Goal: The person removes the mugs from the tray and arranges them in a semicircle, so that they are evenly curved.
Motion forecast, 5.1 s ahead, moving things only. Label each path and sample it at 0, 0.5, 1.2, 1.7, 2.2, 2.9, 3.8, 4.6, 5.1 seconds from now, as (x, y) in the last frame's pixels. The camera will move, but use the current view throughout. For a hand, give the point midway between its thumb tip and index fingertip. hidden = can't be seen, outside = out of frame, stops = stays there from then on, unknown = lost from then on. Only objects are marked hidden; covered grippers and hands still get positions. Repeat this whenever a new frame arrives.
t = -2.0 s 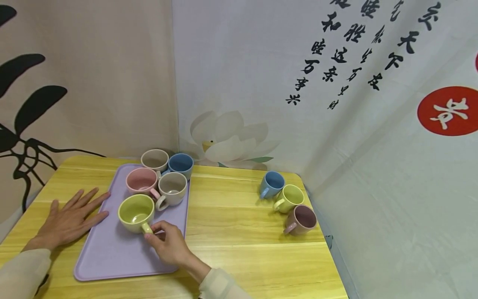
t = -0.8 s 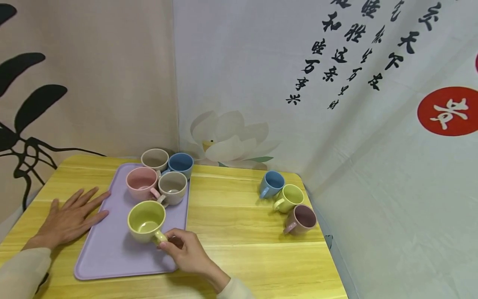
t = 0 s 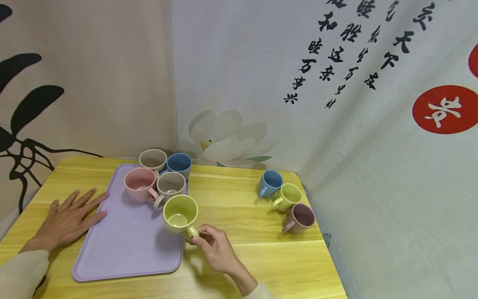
yellow-green mug: (181, 214) (205, 199) (233, 186) (244, 182) (248, 180) (251, 177) stops
right hand: (187, 238) (206, 221) (229, 204) (238, 197) (241, 194) (245, 190) stops

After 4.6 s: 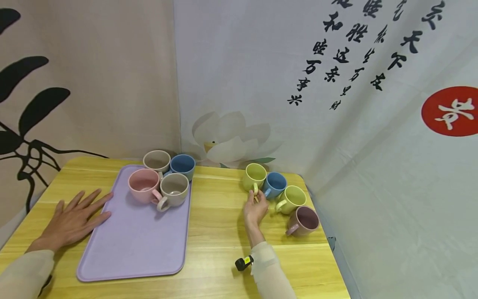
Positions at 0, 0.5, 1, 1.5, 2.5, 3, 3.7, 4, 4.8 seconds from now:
right hand: (249, 190) (249, 191) (243, 195) (218, 199) (162, 216) (154, 214) (151, 213) (153, 213) (169, 209)

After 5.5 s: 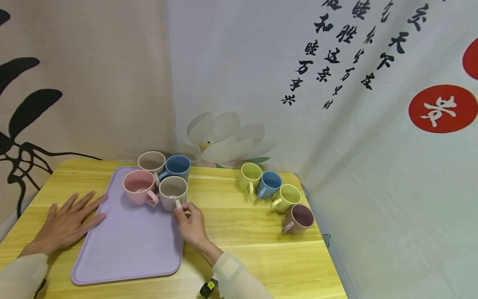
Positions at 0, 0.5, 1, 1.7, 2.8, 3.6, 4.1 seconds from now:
light gray mug: (173, 193) (179, 191) (200, 187) (219, 182) (229, 176) stops
right hand: (172, 210) (180, 211) (200, 206) (216, 198) (223, 190) stops

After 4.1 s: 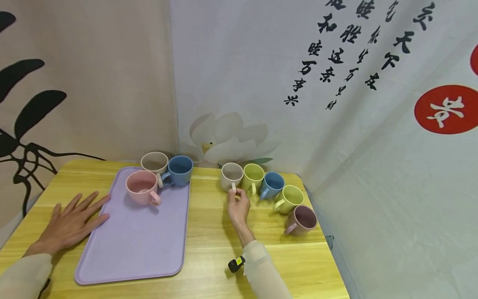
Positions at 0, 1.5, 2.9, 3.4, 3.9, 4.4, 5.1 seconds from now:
pink mug: (142, 187) (142, 187) (142, 187) (142, 187) (142, 189) (145, 193) (152, 195)
right hand: (227, 190) (216, 189) (155, 202) (148, 205) (147, 206) (150, 209) (160, 212)

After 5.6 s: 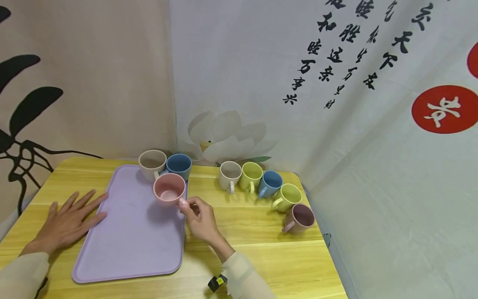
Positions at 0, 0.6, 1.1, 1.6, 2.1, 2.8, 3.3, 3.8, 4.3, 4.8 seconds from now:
pink mug: (170, 189) (193, 187) (206, 185) (210, 185) stops
right hand: (177, 206) (199, 202) (209, 201) (214, 198) (219, 195) (221, 194) (221, 194) (222, 193) (216, 191) (192, 197)

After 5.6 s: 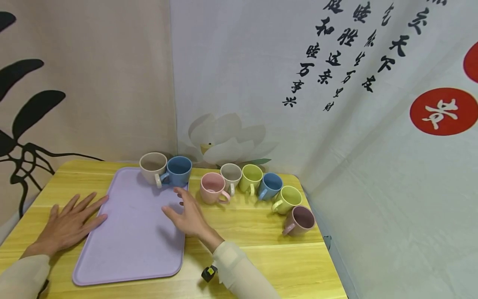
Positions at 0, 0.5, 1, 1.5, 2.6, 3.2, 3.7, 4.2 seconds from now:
blue mug: (179, 171) (179, 171) (179, 171) (179, 171) (178, 174) (176, 178) (180, 182) (186, 188)
right hand: (164, 197) (161, 192) (156, 188) (153, 187) (167, 189) (171, 193) (176, 199) (186, 207)

